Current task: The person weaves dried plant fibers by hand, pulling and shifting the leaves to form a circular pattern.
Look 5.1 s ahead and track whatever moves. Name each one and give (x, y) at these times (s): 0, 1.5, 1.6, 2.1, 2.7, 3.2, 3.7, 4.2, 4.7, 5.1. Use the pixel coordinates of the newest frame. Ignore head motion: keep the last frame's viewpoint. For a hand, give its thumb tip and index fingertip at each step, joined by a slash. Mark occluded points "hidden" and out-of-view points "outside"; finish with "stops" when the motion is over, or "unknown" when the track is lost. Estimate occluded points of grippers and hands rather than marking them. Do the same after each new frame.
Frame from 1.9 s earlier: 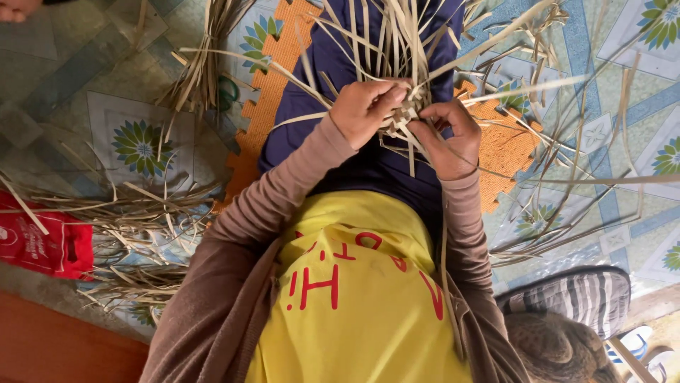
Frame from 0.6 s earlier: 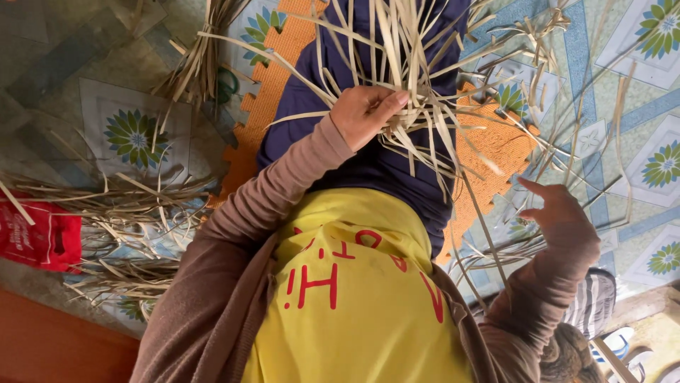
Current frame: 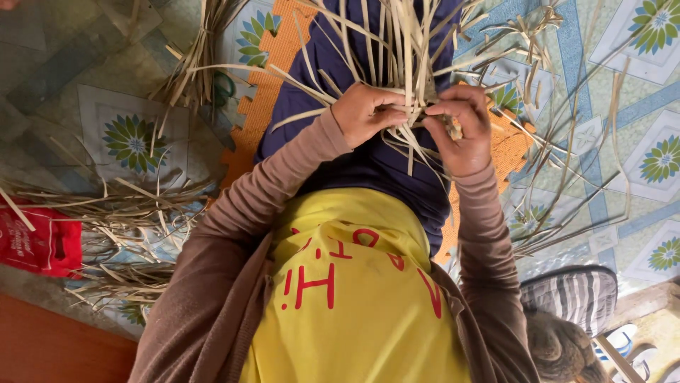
woven piece of dried leaf strips: (410, 110) (412, 109) (411, 110) (406, 109) (405, 110) (404, 112) (403, 110) (407, 104) (397, 106) (395, 104)
left hand: (411, 120)/(412, 105) (396, 122)/(394, 123) (394, 122)/(392, 121) (410, 123)/(395, 113) (412, 124)/(405, 114) (405, 128)/(406, 115) (398, 117)/(393, 84) (406, 110)/(396, 102) (380, 97)/(374, 97) (385, 111)/(368, 112)
right hand: (426, 117)/(431, 108) (435, 61)/outside (442, 70)/(493, 13) (420, 117)/(425, 114) (426, 117)/(429, 117) (419, 108)/(422, 105) (418, 105)/(428, 104) (418, 101)/(421, 96) (413, 98)/(411, 90) (407, 100)/(414, 98)

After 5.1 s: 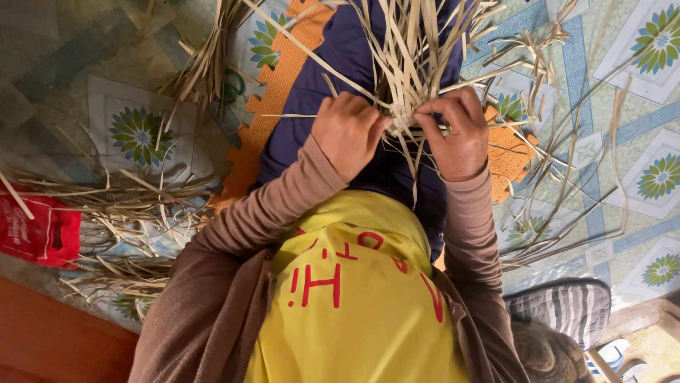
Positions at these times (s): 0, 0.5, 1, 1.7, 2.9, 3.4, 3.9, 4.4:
left hand: (392, 120)/(375, 121) (395, 125)/(397, 121) (399, 120)/(394, 115) (400, 121)/(392, 111) (400, 115)/(396, 111) (397, 118)/(388, 88) (402, 118)/(394, 85) (397, 111)/(396, 112)
right hand: (414, 111)/(420, 109) (407, 108)/(396, 108) (413, 114)/(413, 106) (399, 124)/(404, 113) (422, 120)/(406, 120) (399, 109)/(403, 102) (397, 112)/(407, 106) (403, 133)/(408, 134)

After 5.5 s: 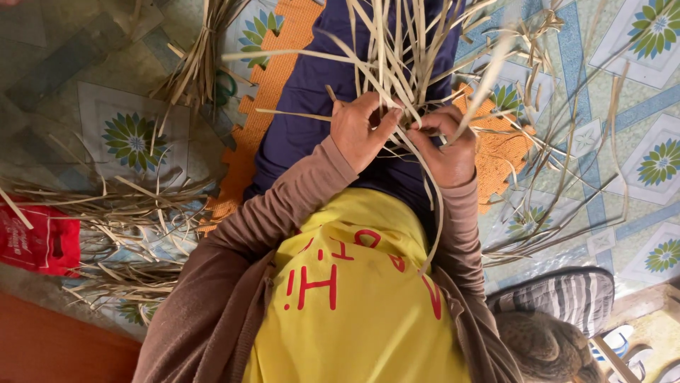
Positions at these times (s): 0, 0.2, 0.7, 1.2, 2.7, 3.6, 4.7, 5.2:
left hand: (400, 109)/(393, 104) (407, 110)/(397, 103) (406, 109)/(402, 106) (401, 105)/(397, 98) (404, 124)/(405, 114) (397, 109)/(390, 103) (401, 108)/(396, 116) (326, 24)/(328, 20)
right hand: (407, 130)/(415, 126) (401, 134)/(408, 132) (408, 118)/(420, 116) (444, 143)/(450, 145) (413, 113)/(423, 111) (411, 120)/(420, 115) (424, 124)/(418, 124) (410, 128)/(413, 123)

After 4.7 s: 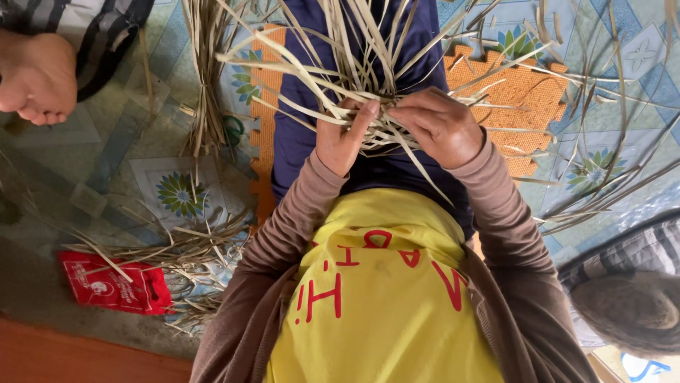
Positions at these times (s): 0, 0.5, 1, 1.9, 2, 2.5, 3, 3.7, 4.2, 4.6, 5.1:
woven piece of dried leaf strips: (382, 112) (388, 114) (387, 117) (373, 119) (373, 119) (378, 123) (371, 126) (366, 130) stops
left hand: (374, 104)/(377, 112) (289, 54)/(291, 49) (164, 109)/(127, 96) (373, 114)/(359, 124) (373, 118)/(358, 122) (346, 134)/(347, 122) (355, 129)/(350, 129) (360, 133)/(357, 131) (365, 135)/(358, 126) (363, 132)/(346, 129) (357, 127)/(347, 134)
right hand: (400, 112)/(394, 115) (400, 117)/(399, 112) (401, 122)/(397, 112) (389, 143)/(382, 143) (391, 131)/(382, 124) (379, 147)/(387, 124) (375, 148)/(379, 125) (350, 128)/(355, 140) (362, 121)/(350, 104) (372, 124)/(370, 121) (376, 124)/(374, 123)

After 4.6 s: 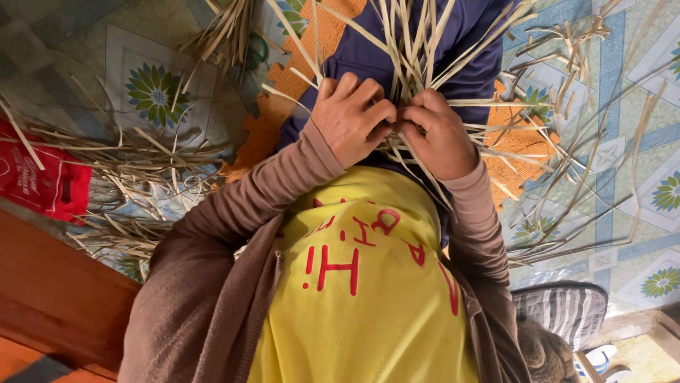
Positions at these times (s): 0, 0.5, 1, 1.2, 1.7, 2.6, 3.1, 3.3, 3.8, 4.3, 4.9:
woven piece of dried leaf strips: (398, 122) (396, 126) (402, 127) (403, 126) (395, 129) (392, 132) (395, 134) (399, 129) (402, 132) (403, 129) (410, 131)
left hand: (389, 126)/(384, 117) (393, 120)/(381, 122) (405, 148)/(403, 145) (399, 126)/(395, 121) (396, 92)/(391, 125) (379, 128)/(382, 129) (388, 126)/(392, 131) (395, 130)/(395, 134) (388, 132)/(385, 132) (412, 117)/(392, 135) (428, 108)/(391, 124)
right hand: (401, 122)/(401, 119) (402, 124)/(405, 123) (403, 116)/(415, 118) (406, 117)/(422, 122) (398, 134)/(401, 123) (404, 127)/(394, 124) (409, 134)/(399, 138) (408, 113)/(398, 116) (413, 131)/(423, 122) (393, 157)/(395, 152) (421, 146)/(426, 133)

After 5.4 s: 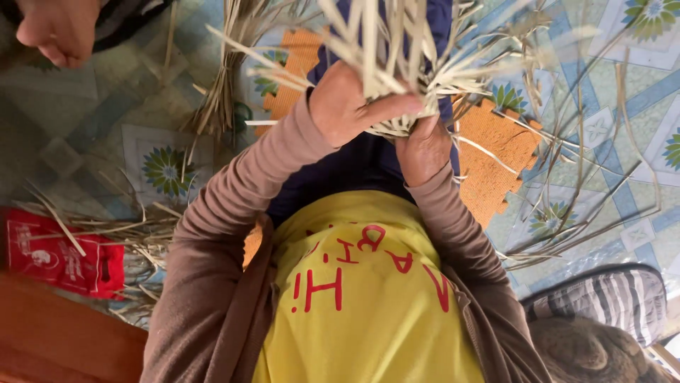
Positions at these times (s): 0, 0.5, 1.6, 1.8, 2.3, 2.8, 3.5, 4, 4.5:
woven piece of dried leaf strips: (402, 110) (385, 114) (387, 114) (391, 112) (395, 111) (395, 110) (393, 109) (393, 108) (387, 116)
left hand: (411, 109)/(408, 96) (365, 130)/(369, 125) (371, 129)/(372, 109) (379, 125)/(376, 102) (387, 120)/(391, 107) (388, 121)/(388, 109) (386, 117)/(384, 106) (386, 119)/(385, 107) (384, 123)/(384, 114)
right hand: (403, 125)/(428, 103) (442, 191)/(453, 145) (373, 145)/(411, 103) (389, 128)/(389, 122) (407, 105)/(397, 98) (400, 104)/(403, 98) (403, 109)/(409, 102) (403, 104)/(403, 95) (397, 114)/(397, 104)

